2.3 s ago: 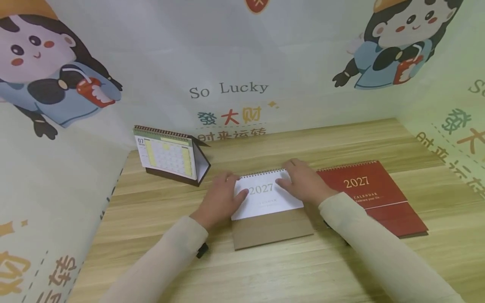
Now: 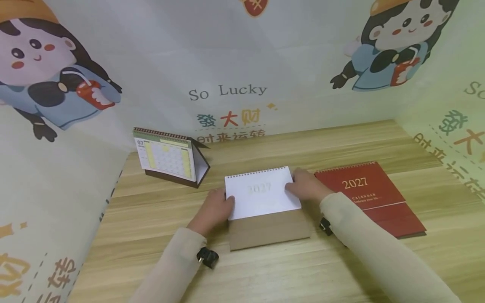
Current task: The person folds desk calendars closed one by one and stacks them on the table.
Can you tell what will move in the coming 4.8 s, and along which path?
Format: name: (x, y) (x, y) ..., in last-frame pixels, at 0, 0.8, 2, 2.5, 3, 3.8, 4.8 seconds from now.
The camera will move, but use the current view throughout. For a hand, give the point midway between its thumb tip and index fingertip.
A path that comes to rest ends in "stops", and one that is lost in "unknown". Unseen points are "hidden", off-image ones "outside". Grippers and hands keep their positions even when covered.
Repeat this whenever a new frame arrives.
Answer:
white 2027 desk calendar with tan base: (264, 207) (293, 190) (366, 199) stops
left hand: (226, 193) (248, 179) (323, 191) (321, 194) (318, 193) (195, 170) (128, 142)
right hand: (281, 183) (306, 162) (367, 168) (367, 168) (368, 167) (303, 151) (216, 171)

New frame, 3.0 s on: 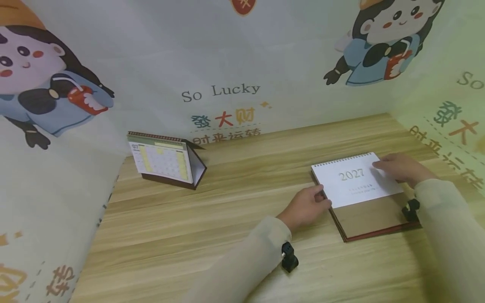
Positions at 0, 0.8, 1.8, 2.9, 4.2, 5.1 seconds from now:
left hand: (315, 190) (190, 172) (123, 146) (137, 142) (141, 139) (140, 142)
right hand: (364, 162) (299, 149) (212, 172) (188, 154) (187, 156) (178, 153)

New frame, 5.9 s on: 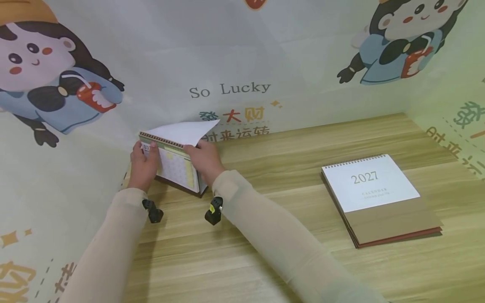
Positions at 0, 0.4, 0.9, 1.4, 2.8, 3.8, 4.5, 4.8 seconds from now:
left hand: (148, 141) (148, 141) (149, 142) (148, 143) (120, 133) (160, 136) stops

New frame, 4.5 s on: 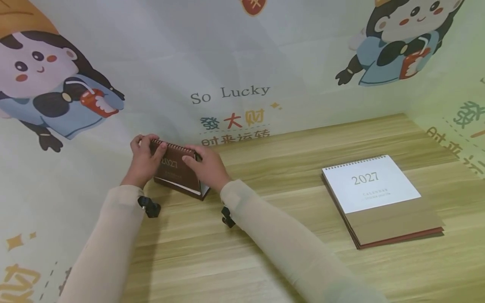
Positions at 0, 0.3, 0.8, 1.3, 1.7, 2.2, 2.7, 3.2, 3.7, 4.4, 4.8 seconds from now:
dark brown 2027 desk calendar: (177, 168) (176, 169) (174, 168) (174, 168) (174, 168) (174, 167) (164, 153) (185, 153) (235, 163) (262, 191) (265, 196)
left hand: (162, 140) (161, 141) (153, 143) (156, 150) (159, 156) (159, 159) (146, 145) (156, 152) (201, 163) (227, 186) (230, 190)
right hand: (183, 151) (185, 154) (189, 161) (191, 165) (191, 169) (193, 170) (185, 155) (213, 143) (252, 150) (275, 173) (280, 177)

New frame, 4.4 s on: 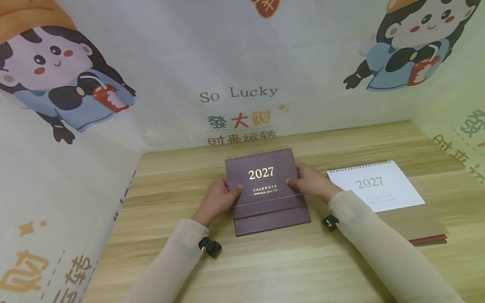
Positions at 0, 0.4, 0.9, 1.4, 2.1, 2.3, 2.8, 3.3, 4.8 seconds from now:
dark brown 2027 desk calendar: (266, 190) (269, 196) (269, 202) (271, 203) (269, 202) (270, 202) (269, 202) (269, 203) (267, 196)
left hand: (231, 184) (234, 188) (236, 191) (240, 181) (253, 187) (253, 187) (252, 186) (253, 187) (226, 181)
right hand: (280, 174) (284, 177) (283, 187) (278, 170) (263, 182) (262, 181) unknown

